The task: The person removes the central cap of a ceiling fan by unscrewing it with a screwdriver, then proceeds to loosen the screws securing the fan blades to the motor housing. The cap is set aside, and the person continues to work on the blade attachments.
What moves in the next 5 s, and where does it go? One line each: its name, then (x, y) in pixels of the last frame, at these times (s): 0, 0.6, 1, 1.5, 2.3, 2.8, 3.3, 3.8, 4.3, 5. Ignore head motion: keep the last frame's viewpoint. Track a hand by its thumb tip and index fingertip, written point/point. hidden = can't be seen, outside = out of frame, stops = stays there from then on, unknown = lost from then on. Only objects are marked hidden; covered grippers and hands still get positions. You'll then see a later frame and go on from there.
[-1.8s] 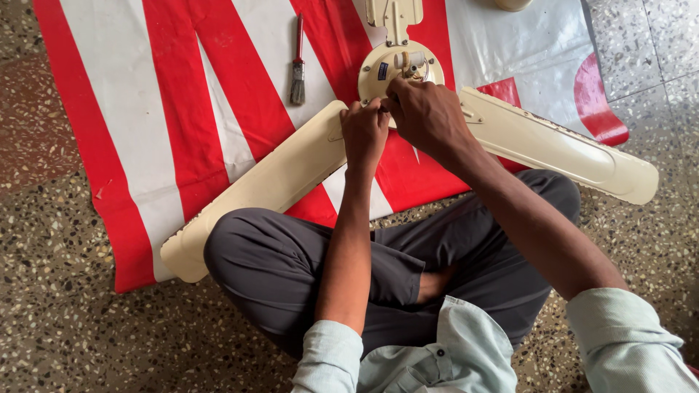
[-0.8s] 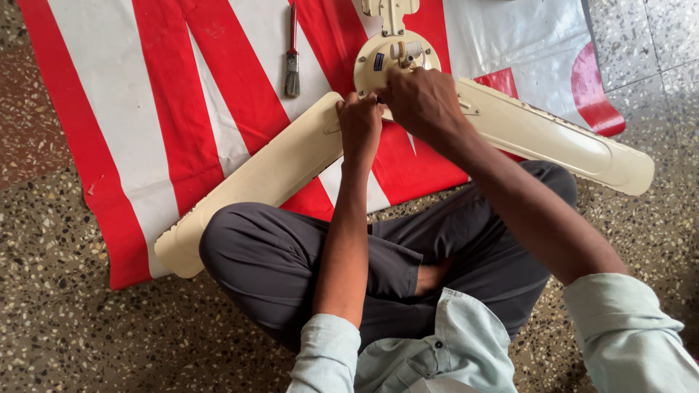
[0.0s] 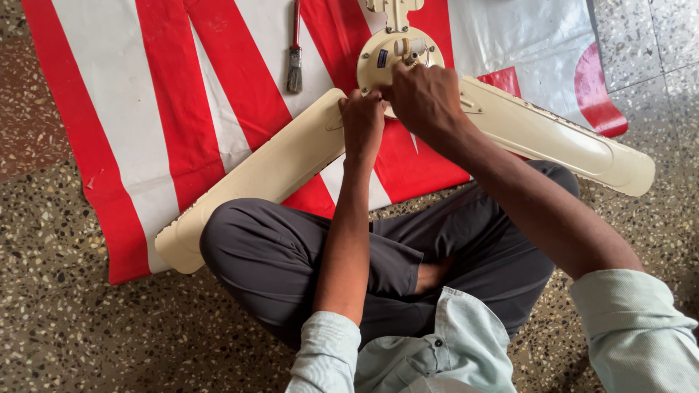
screwdriver: (384, 93) (387, 96) hidden hidden (382, 99) (398, 87) (385, 96) (387, 94) (380, 96) (381, 100)
right hand: (384, 95)/(406, 89) (387, 92)/(412, 98) (380, 97)/(395, 81) (372, 99)/(386, 85) (381, 89)/(400, 93) (389, 81)/(408, 81) (379, 90)/(403, 92) (377, 93)/(402, 94) (377, 92)/(390, 93) (386, 97)/(386, 92)

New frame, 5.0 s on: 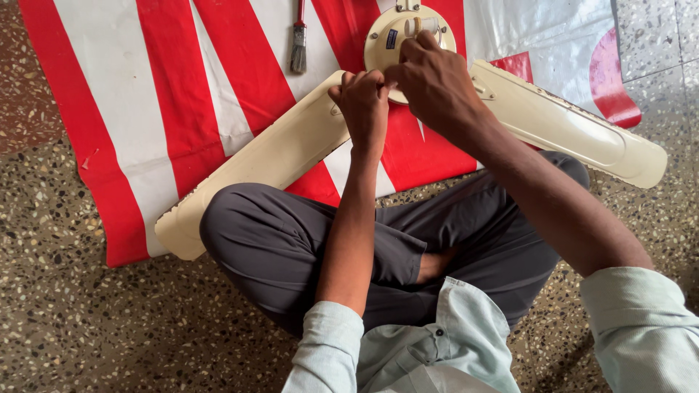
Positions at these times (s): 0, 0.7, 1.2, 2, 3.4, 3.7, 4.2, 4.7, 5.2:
right hand: (394, 80)/(394, 74) (388, 78)/(394, 75) (396, 84)/(395, 74) (390, 88)/(416, 89) (398, 75)/(396, 75) (386, 84)/(413, 77) (391, 84)/(391, 71) (401, 76)/(400, 81) (398, 79)/(413, 81)

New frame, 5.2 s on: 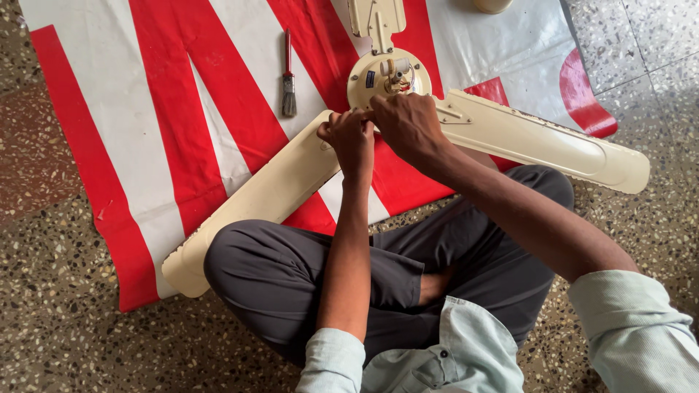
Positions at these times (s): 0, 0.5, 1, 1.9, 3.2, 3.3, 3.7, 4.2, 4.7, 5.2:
right hand: (373, 115)/(387, 116) (367, 120)/(385, 112) (375, 123)/(371, 109) (366, 118)/(385, 113) (378, 123)/(377, 112) (371, 124)/(380, 105) (375, 113)/(388, 104) (365, 117)/(388, 116) (375, 116)/(378, 110) (381, 115)/(384, 111)

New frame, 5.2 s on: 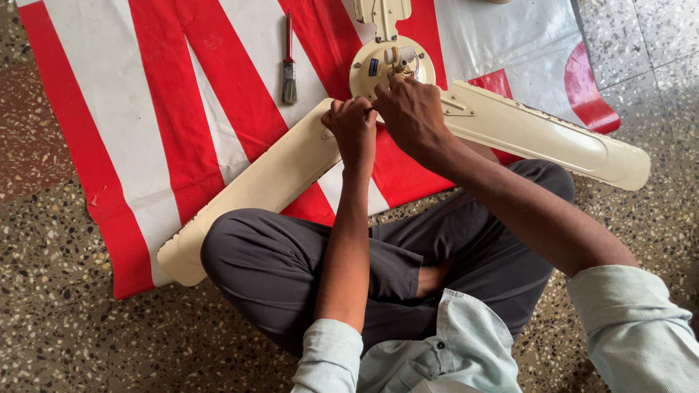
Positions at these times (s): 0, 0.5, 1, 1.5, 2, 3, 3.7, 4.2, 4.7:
right hand: (387, 105)/(389, 101) (369, 105)/(393, 102) (379, 108)/(376, 93) (384, 101)/(387, 104) (376, 102)/(393, 104) (375, 111)/(376, 104) (380, 109)/(378, 101) (385, 107)/(384, 103) (366, 106)/(392, 101)

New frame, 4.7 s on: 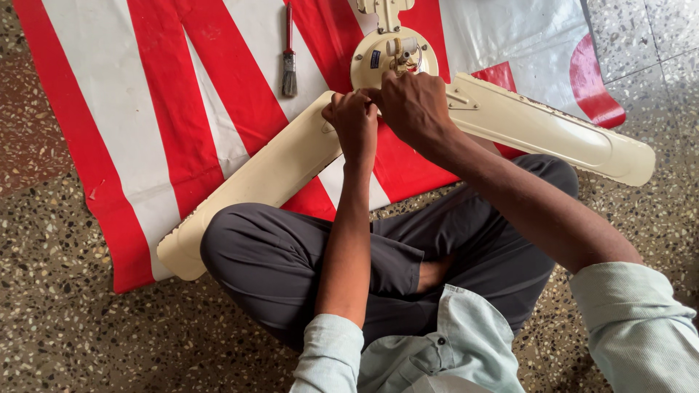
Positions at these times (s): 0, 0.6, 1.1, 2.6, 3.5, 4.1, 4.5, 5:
right hand: (368, 97)/(396, 92) (373, 101)/(393, 95) (381, 103)/(380, 97) (386, 101)/(391, 105) (386, 100)/(384, 92) (378, 96)/(391, 100) (376, 103)/(382, 94) (382, 96)/(390, 100)

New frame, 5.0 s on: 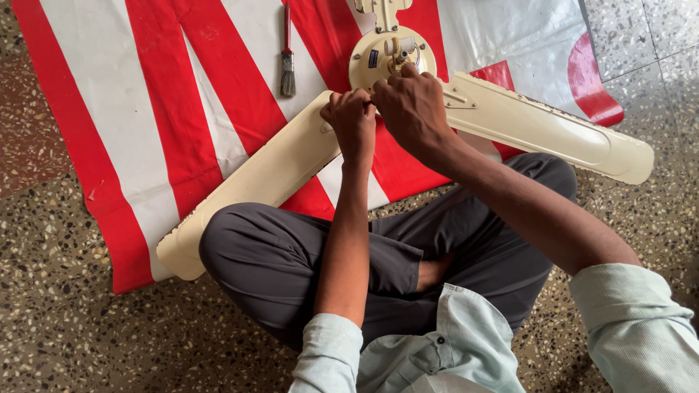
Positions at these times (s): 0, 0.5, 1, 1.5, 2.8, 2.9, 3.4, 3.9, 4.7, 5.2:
right hand: (381, 96)/(389, 100) (368, 102)/(393, 104) (387, 108)/(385, 105) (376, 97)/(396, 104) (369, 105)/(385, 96) (367, 98)/(391, 95) (384, 98)/(380, 97) (385, 96)/(386, 99) (387, 101)/(383, 99) (385, 106)/(376, 93)

